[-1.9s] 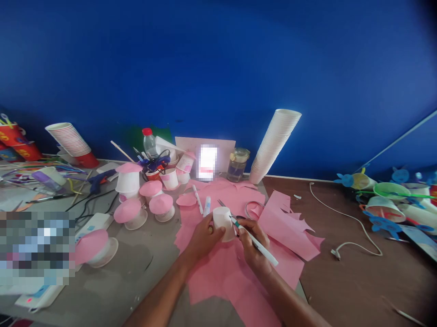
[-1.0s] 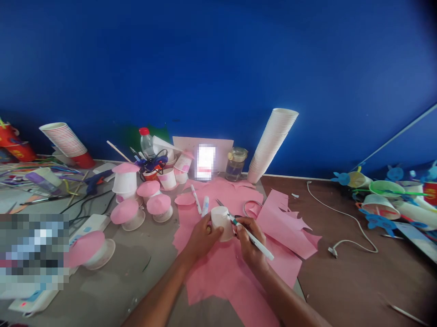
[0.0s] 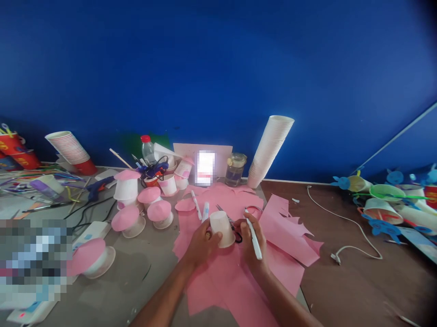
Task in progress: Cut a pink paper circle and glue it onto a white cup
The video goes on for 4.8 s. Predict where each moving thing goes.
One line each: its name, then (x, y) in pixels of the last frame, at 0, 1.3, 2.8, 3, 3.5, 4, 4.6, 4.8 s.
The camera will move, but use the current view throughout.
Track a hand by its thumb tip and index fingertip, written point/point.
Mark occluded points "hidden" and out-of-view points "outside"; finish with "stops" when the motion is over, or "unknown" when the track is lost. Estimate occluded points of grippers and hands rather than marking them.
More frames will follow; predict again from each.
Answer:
white marker with green collar: (254, 238) (248, 244) (249, 259) stops
left hand: (222, 232)/(223, 226) (228, 235)/(225, 225) stops
right hand: (243, 224)/(243, 214) (239, 234)/(241, 220) (237, 244)/(236, 231) (235, 246)/(232, 235) (233, 242)/(228, 237) stops

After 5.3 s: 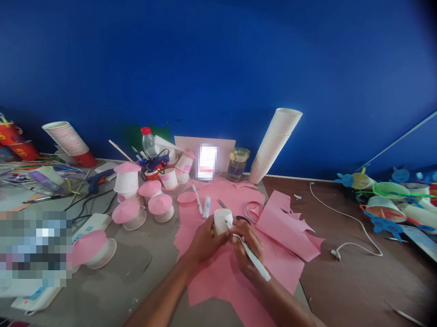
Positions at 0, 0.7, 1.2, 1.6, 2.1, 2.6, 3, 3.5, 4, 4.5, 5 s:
white marker with green collar: (251, 254) (251, 251) (252, 245) (254, 244) (254, 250) (249, 254) (251, 253) (254, 244) (252, 252) (252, 250) (254, 248)
right hand: (237, 236)/(231, 234) (237, 234)/(232, 229) (240, 230)/(236, 227) (241, 228)/(236, 227) (240, 233)/(235, 230) (234, 238)/(229, 235) (236, 235)/(231, 233) (241, 230)/(237, 227) (237, 236)/(232, 232) (238, 233)/(234, 230) (241, 232)/(236, 229)

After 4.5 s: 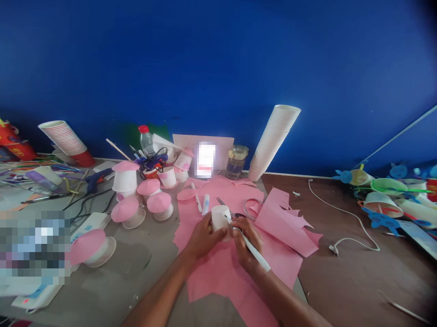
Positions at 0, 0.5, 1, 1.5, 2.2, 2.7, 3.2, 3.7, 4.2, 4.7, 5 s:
white marker with green collar: (250, 246) (253, 244) (255, 243) (247, 229) (241, 235) (255, 239) (244, 248) (245, 245) (242, 249) stops
left hand: (224, 229)/(223, 217) (224, 229)/(224, 217) (225, 228)/(223, 217) (226, 225)/(221, 212) (217, 217)/(224, 216) (218, 215)/(221, 220) (212, 211)/(214, 222) (211, 211)/(214, 222) (213, 210)/(215, 218) stops
right hand: (236, 230)/(232, 227) (240, 229)/(235, 226) (242, 227)/(238, 223) (238, 220)/(240, 208) (229, 228)/(236, 213) (246, 227)/(248, 211) (233, 235)/(228, 226) (233, 234)/(229, 225) (230, 237)/(224, 232) stops

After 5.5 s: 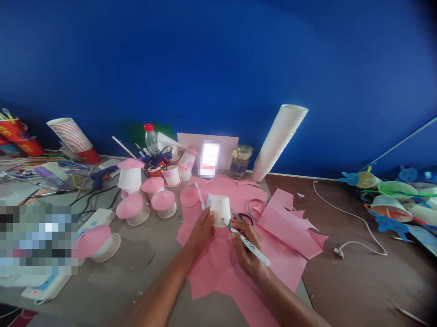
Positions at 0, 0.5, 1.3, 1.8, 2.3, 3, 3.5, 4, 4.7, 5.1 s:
white paper cup: (220, 211) (219, 210) (217, 208) (218, 209) (211, 204) (226, 215) (235, 215) (227, 215) stops
white marker with green collar: (248, 244) (254, 236) (257, 235) (247, 249) (250, 239) (253, 227) (256, 222) (243, 223) (236, 254) (248, 240)
left hand: (215, 209)/(219, 218) (212, 209)/(217, 221) (210, 207)/(213, 219) (212, 208)/(215, 219) (203, 204)/(208, 218) (222, 214)/(228, 217) (218, 219)/(218, 209) (207, 209)/(204, 208) (203, 205)/(206, 208) (212, 215)/(213, 215)
right hand: (236, 233)/(231, 228) (242, 224)/(238, 222) (246, 226)/(242, 218) (235, 235)/(227, 232) unknown

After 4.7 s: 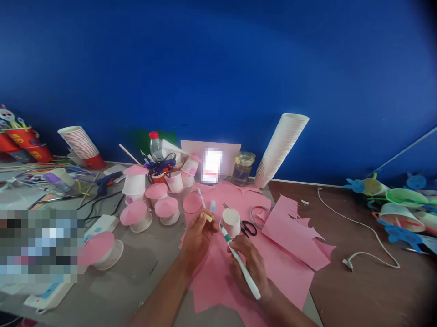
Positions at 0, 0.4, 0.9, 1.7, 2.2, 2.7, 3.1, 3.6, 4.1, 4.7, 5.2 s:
white marker with green collar: (241, 264) (253, 250) (255, 240) (249, 239) (251, 247) (261, 228) (255, 226) (254, 227) (255, 231) (220, 249) (220, 245)
pale yellow marker cap: (208, 217) (209, 220) (219, 232) (221, 238) (224, 246) (232, 230) (231, 235) (229, 235) (230, 239) (223, 279) (225, 274)
left hand: (207, 213)/(209, 215) (216, 222)/(217, 222) (221, 233)/(228, 235) (225, 239)/(230, 231) (228, 242)/(232, 237) (228, 236)/(230, 225) (231, 236)/(237, 237) (228, 237)/(233, 238) (230, 244)/(235, 235) (202, 224)/(211, 213) (203, 222)/(205, 218)
right hand: (232, 256)/(229, 245) (242, 244)/(239, 236) (244, 240)/(238, 238) (237, 242)/(233, 238) (235, 249)/(230, 243) (248, 227)/(245, 229) (244, 226)/(242, 233) (245, 230)/(239, 235) (244, 233)/(238, 238) (220, 253)/(230, 266) (223, 243)/(226, 252)

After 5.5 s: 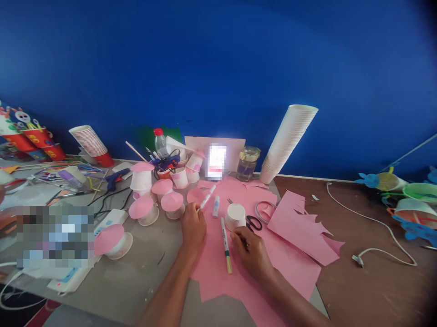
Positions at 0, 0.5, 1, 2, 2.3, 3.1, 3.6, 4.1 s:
white marker with pink tip: (207, 199) (242, 217) (250, 228) (242, 240) (243, 242) (250, 284) (230, 246) (230, 238)
small marker cap with teal end: hidden (257, 205) (267, 222) (254, 227) (252, 232) (315, 210) hidden hidden
left hand: (198, 209)/(200, 207) (231, 224)/(239, 228) (238, 233)/(241, 242) (248, 246)/(245, 249) (250, 243)/(245, 255) (257, 256)/(261, 283) (227, 225)/(235, 233) (222, 221)/(228, 222)
right hand: (234, 232)/(233, 239) (264, 225)/(255, 214) (263, 219)/(255, 225) (250, 225)/(248, 238) (252, 226)/(248, 240) (309, 202)/(297, 212) (257, 213)/(256, 216) (234, 255)/(228, 245)

